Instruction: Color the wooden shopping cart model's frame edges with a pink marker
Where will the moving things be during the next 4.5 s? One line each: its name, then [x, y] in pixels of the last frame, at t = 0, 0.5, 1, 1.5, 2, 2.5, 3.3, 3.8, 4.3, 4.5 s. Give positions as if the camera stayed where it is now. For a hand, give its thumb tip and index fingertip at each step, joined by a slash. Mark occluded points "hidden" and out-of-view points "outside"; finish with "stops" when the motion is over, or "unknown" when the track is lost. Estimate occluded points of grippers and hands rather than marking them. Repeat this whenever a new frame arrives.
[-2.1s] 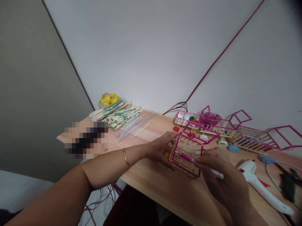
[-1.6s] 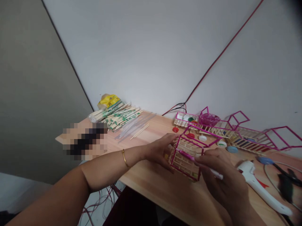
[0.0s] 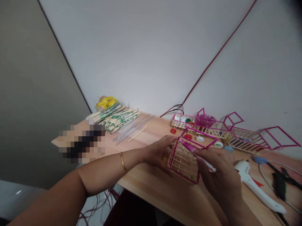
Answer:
wooden shopping cart model with pink edges: [184, 159] [185, 159] [184, 155] [185, 155] [183, 153] [184, 154] [181, 151] stops
pink and white marker: [198, 156] [198, 155] [207, 157] [199, 156] [209, 155] [200, 155] [211, 154] [211, 154] [210, 154] [212, 156]
left hand: [172, 182]/[183, 139] [172, 182]/[183, 139] [171, 178]/[181, 136] [174, 179]/[181, 138] [172, 175]/[179, 137] [173, 176]/[180, 137] [174, 173]/[180, 136] [175, 174]/[180, 137] [172, 173]/[178, 136] [172, 173]/[178, 135]
right hand: [198, 158]/[194, 153] [198, 158]/[194, 153] [204, 155]/[202, 153] [196, 156]/[194, 153] [207, 155]/[205, 154] [197, 156]/[196, 153] [210, 153]/[207, 152] stops

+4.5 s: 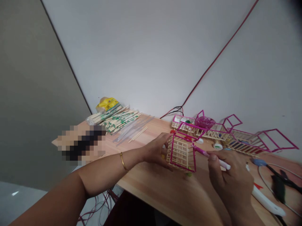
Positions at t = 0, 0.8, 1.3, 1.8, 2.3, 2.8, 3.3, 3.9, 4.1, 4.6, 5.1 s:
pink and white marker: [212, 158] [217, 162] [220, 164] [221, 167] [218, 167] [221, 171] [221, 168] [202, 161] [198, 157] [198, 159] [199, 160]
right hand: [211, 155]/[208, 155] [218, 158]/[214, 161] [221, 159]/[215, 163] [223, 161]/[216, 165] [222, 161]/[216, 166] [224, 162]/[218, 170] [224, 160]/[217, 166] [201, 163]/[198, 158] [197, 161]/[195, 155] stops

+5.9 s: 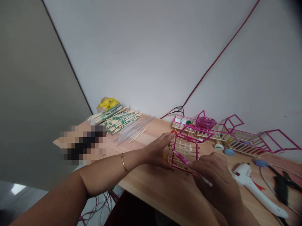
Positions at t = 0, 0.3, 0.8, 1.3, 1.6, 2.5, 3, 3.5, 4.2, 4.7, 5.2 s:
pink and white marker: [193, 169] [198, 165] [191, 168] [196, 169] [200, 161] [200, 158] [210, 156] [200, 157] [208, 157] [202, 157] [205, 158]
right hand: [193, 169]/[190, 167] [196, 166]/[192, 162] [192, 168]/[189, 166] [196, 167]/[191, 167] [199, 163]/[195, 159] [199, 159]/[196, 154] [207, 156]/[205, 153] [197, 158]/[196, 154] [204, 156]/[202, 154] [198, 158]/[198, 155] [199, 158]/[199, 155]

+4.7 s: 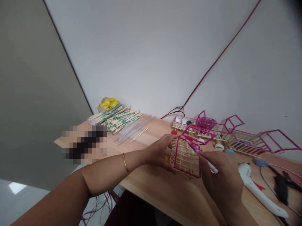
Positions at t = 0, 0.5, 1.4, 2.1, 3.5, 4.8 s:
wooden shopping cart model with pink edges: [186, 155] [184, 156] [184, 155] [181, 150] [179, 141] [183, 146]
pink and white marker: [202, 157] [205, 158] [208, 157] [224, 154] [214, 159] [215, 152]
left hand: [175, 178]/[182, 137] [175, 177]/[181, 136] [174, 177]/[181, 137] [172, 175]/[177, 130] [176, 162]/[175, 126] [176, 168]/[179, 129]
right hand: [199, 158]/[199, 155] [200, 158]/[200, 154] [204, 156]/[203, 154] [234, 150]/[221, 150] [218, 153]/[210, 157] [216, 152]/[209, 149]

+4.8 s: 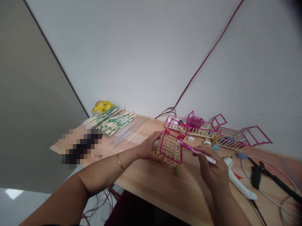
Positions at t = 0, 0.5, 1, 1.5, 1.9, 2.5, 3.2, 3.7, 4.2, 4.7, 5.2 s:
wooden shopping cart model with pink edges: [170, 148] [173, 152] [173, 153] [173, 150] [172, 148] [171, 148] [172, 148] [172, 148] [173, 149] [174, 151] [175, 152]
pink and white marker: [196, 152] [186, 153] [185, 155] [182, 162] [183, 162] [180, 166] [183, 168] [184, 166] [186, 166] [186, 170] [187, 169]
left hand: [164, 168]/[168, 132] [164, 174]/[169, 135] [164, 173]/[169, 135] [166, 173]/[169, 133] [167, 171]/[169, 133] [165, 168]/[168, 132] [166, 168]/[168, 132] [166, 168]/[168, 133] [165, 170]/[168, 133] [166, 172]/[170, 135] [166, 174]/[170, 135]
right hand: [197, 153]/[193, 150] [186, 158]/[182, 149] [185, 160]/[182, 153] [182, 164]/[179, 159] [184, 165]/[180, 160] [181, 169]/[178, 164] [185, 167]/[180, 165] [186, 166]/[181, 164] [186, 166]/[182, 165] [186, 169]/[182, 169] [187, 168]/[183, 169]

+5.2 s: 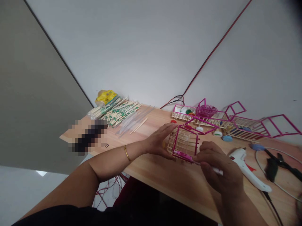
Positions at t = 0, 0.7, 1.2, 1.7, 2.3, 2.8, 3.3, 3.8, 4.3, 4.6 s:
pink and white marker: [198, 162] [198, 159] [202, 155] [199, 163] [199, 162] [198, 163] [204, 149] [202, 145] stops
right hand: [198, 162]/[194, 163] [201, 158]/[195, 157] [202, 156]/[197, 153] [200, 160]/[195, 161] [201, 160]/[195, 160] [199, 161]/[194, 161] [201, 152]/[199, 146] [200, 149]/[197, 143] [197, 147]/[195, 142] [199, 147]/[196, 142]

